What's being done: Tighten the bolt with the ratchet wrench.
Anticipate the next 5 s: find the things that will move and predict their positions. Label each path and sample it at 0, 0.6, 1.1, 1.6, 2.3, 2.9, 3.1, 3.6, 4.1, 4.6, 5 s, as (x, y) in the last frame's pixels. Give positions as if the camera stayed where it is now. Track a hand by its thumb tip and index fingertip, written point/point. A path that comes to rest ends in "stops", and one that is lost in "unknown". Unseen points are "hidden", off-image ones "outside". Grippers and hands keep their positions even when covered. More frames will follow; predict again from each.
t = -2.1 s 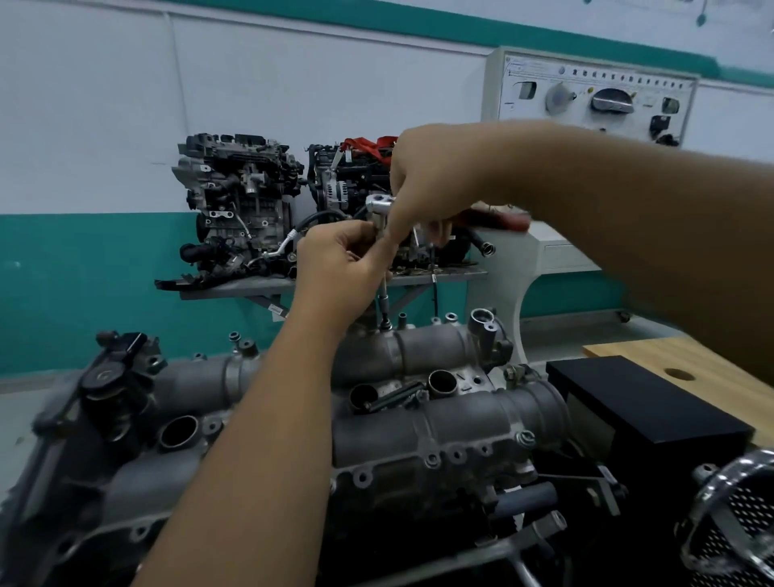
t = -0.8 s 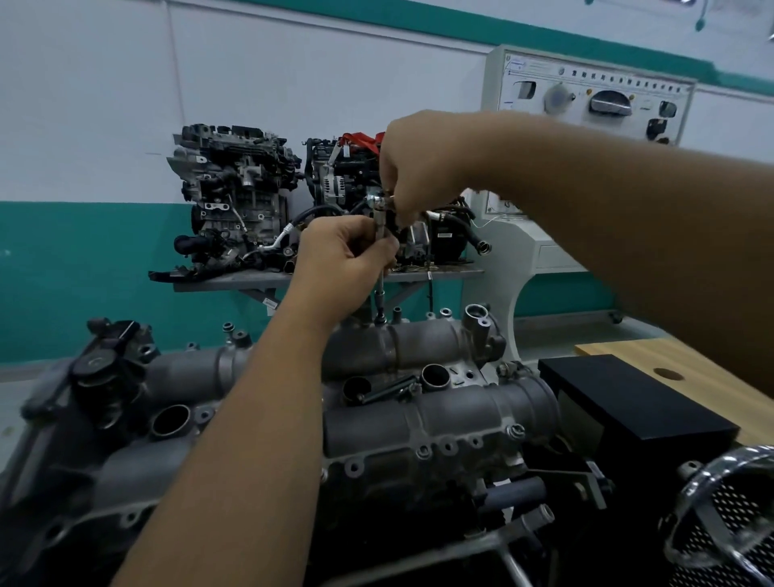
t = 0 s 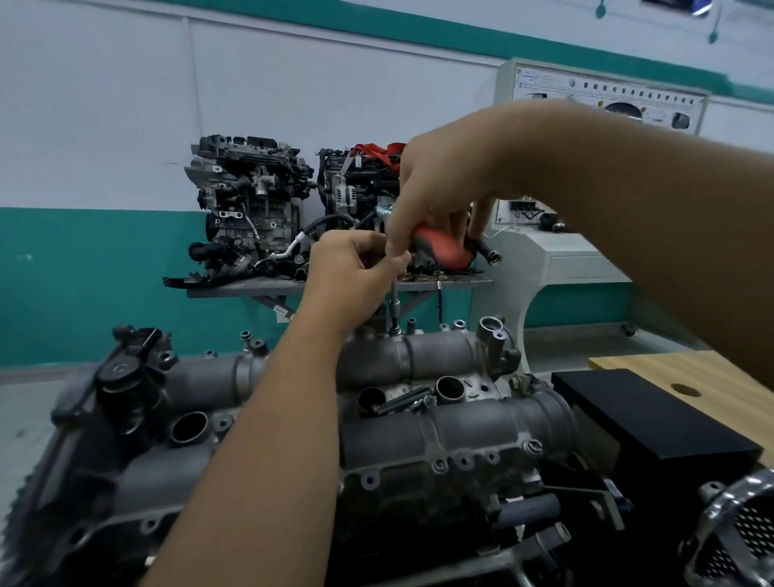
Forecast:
ratchet wrench with red handle and extension: (409, 226) (440, 220) (442, 221) (416, 231) (412, 140) (451, 245) (444, 254) (455, 272) (460, 276) (455, 279) (431, 234)
left hand: (403, 253)/(406, 260) (409, 258)/(410, 268) (408, 260)/(409, 271) (406, 260)/(399, 274) (407, 383)/(403, 383) (402, 389)/(412, 377) (398, 391)/(410, 370) (393, 387)/(407, 375) (274, 268)/(309, 244) (333, 309)/(326, 314) (331, 347)/(324, 347)
right hand: (405, 255)/(426, 244) (422, 246)/(427, 235) (417, 237)/(413, 221) (357, 209)/(401, 239) (392, 139)/(404, 156) (444, 205)/(454, 226) (442, 214)/(447, 235) (455, 229)/(454, 251) (470, 222)/(461, 254) (458, 225)/(454, 255) (420, 182)/(427, 213)

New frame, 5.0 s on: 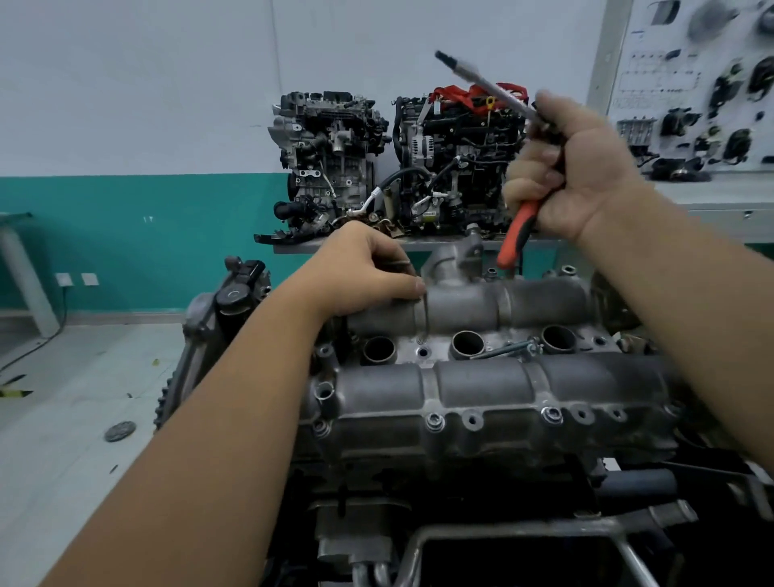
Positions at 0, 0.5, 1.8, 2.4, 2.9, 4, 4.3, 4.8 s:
ratchet wrench with red handle and extension: (544, 160) (501, 164) (510, 180) (502, 170) (517, 172) (522, 169) stops
left hand: (424, 289)/(416, 288) (429, 279)/(400, 284) (418, 281)/(400, 284) (415, 273)/(421, 270) (418, 263)/(439, 263) (421, 253)/(439, 254) (419, 263)/(441, 257) (393, 217)/(409, 212)
right hand: (534, 95)/(542, 132) (483, 111)/(490, 137) (479, 141)/(491, 153) (455, 140)/(479, 141) (470, 143)/(491, 144) (488, 137)/(512, 137) (491, 132)/(514, 135) (485, 136)/(509, 143)

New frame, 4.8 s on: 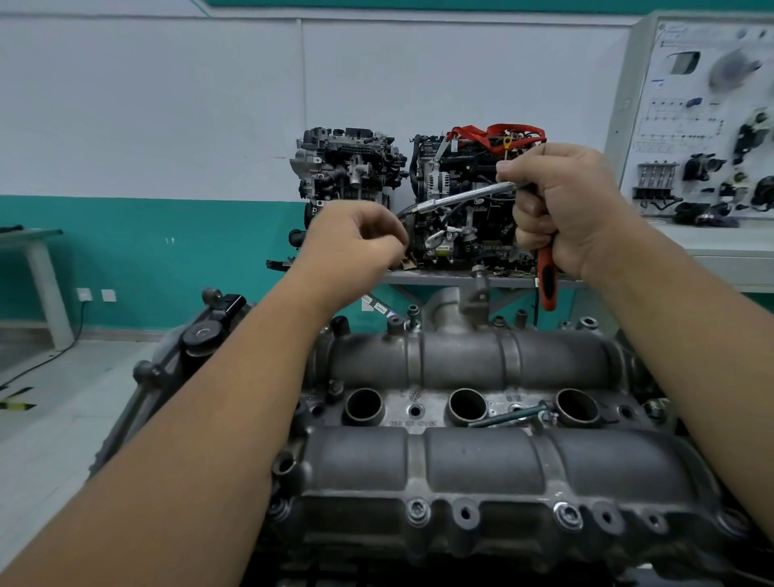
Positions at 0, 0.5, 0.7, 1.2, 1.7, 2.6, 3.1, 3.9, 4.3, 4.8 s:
ratchet wrench with red handle and extension: (542, 208) (526, 201) (506, 202) (468, 151) (480, 146) (467, 147) (455, 147) (465, 147) (467, 156) (478, 155)
left hand: (393, 253)/(409, 249) (440, 260)/(444, 268) (437, 283)/(435, 288) (431, 261)/(426, 267) (432, 265)/(432, 259) (430, 271)/(439, 258) (424, 223)/(429, 229) (422, 225)/(435, 211) (424, 226)/(434, 182) (425, 215)/(439, 192)
right hand: (495, 171)/(521, 180) (453, 214)/(477, 202) (432, 237)/(450, 208) (463, 144)/(447, 191) (457, 140)/(430, 141) (440, 139)/(410, 137) (432, 135)/(407, 136) (424, 156)/(407, 125) (416, 166)/(404, 127) (452, 119)/(382, 146)

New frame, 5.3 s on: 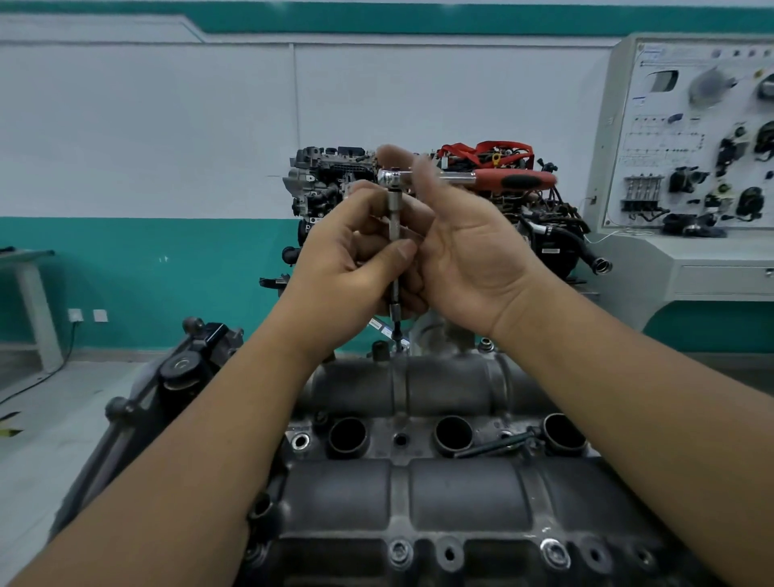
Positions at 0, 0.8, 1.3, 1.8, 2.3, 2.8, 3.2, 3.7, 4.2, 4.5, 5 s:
ratchet wrench with red handle and extension: (447, 178) (446, 184) (447, 181) (449, 194) (453, 184) (445, 181) (445, 180) (440, 179) (454, 185) (433, 178) (442, 183)
left hand: (409, 246)/(414, 221) (413, 237)/(413, 227) (406, 236)/(414, 231) (406, 238)/(413, 239) (404, 238)/(411, 242) (408, 252)/(410, 250) (406, 251)/(405, 256) (408, 244)/(408, 252) (408, 241)/(409, 231) (400, 239)/(401, 245) (403, 232)/(406, 231)
right hand: (409, 161)/(373, 162) (386, 193)/(370, 168) (389, 205)/(377, 180) (396, 192)/(379, 171) (404, 163)/(359, 186) (418, 154)/(363, 191) (414, 161)/(363, 190) (408, 166)/(360, 195) (401, 180)/(376, 195) (404, 170)/(369, 193) (396, 183)/(382, 176)

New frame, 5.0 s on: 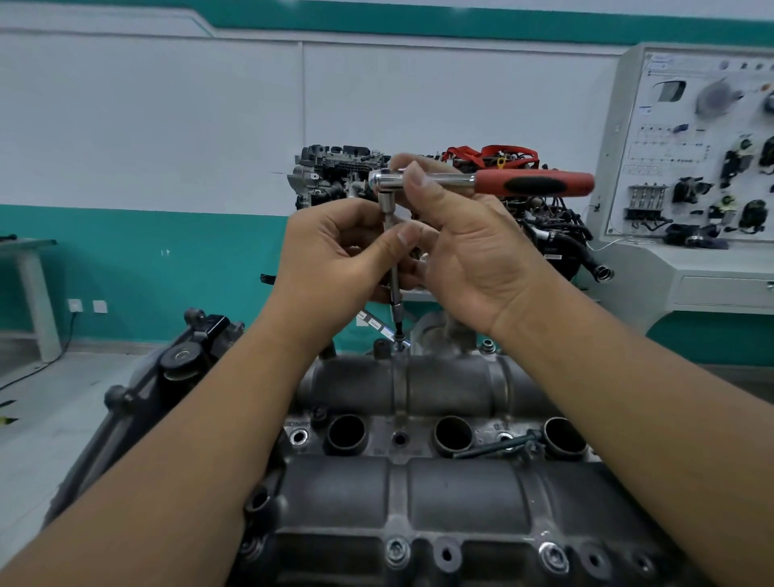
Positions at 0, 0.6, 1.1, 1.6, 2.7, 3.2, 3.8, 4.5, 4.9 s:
ratchet wrench with red handle and extension: (450, 182) (434, 176) (452, 183) (434, 177) (425, 174) (454, 184) (445, 180) (430, 177) (432, 179)
right hand: (404, 180)/(390, 173) (418, 158)/(392, 162) (404, 173)/(386, 163) (440, 150)/(390, 178) (425, 150)/(389, 163) (413, 154)/(374, 158) (392, 184)/(367, 159) (452, 149)/(372, 182) (417, 152)/(365, 168)

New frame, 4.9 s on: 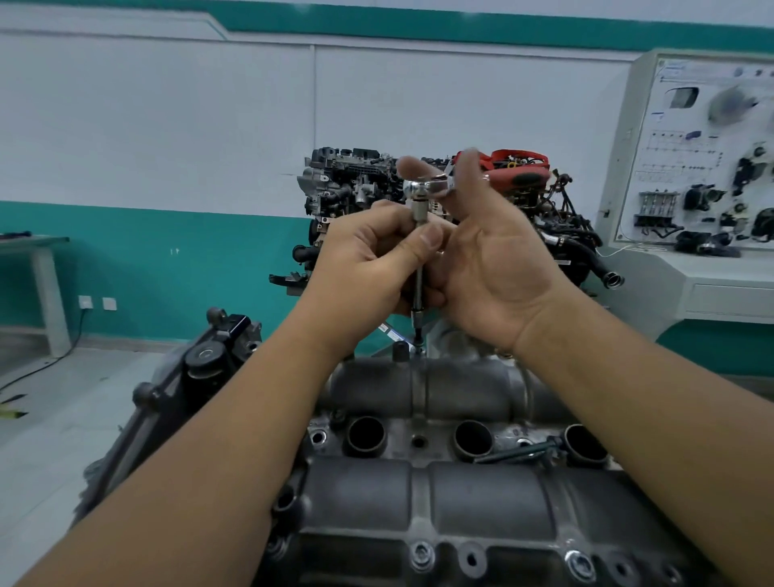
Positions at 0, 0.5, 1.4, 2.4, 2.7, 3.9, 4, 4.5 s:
ratchet wrench with red handle and extension: (457, 184) (469, 187) (487, 198) (448, 176) (456, 183) (468, 185) stops
left hand: (427, 231)/(439, 239) (430, 229)/(434, 239) (438, 238)/(425, 242) (421, 229)/(427, 250) (421, 232)/(440, 243) (428, 240)/(440, 239) (427, 237)/(439, 239) (427, 243)/(439, 247)
right hand: (445, 157)/(391, 172) (418, 184)/(392, 167) (424, 173)/(395, 169) (407, 213)/(400, 199) (456, 162)/(415, 173) (442, 169)/(415, 169) (429, 182)/(409, 165) (466, 151)/(413, 167)

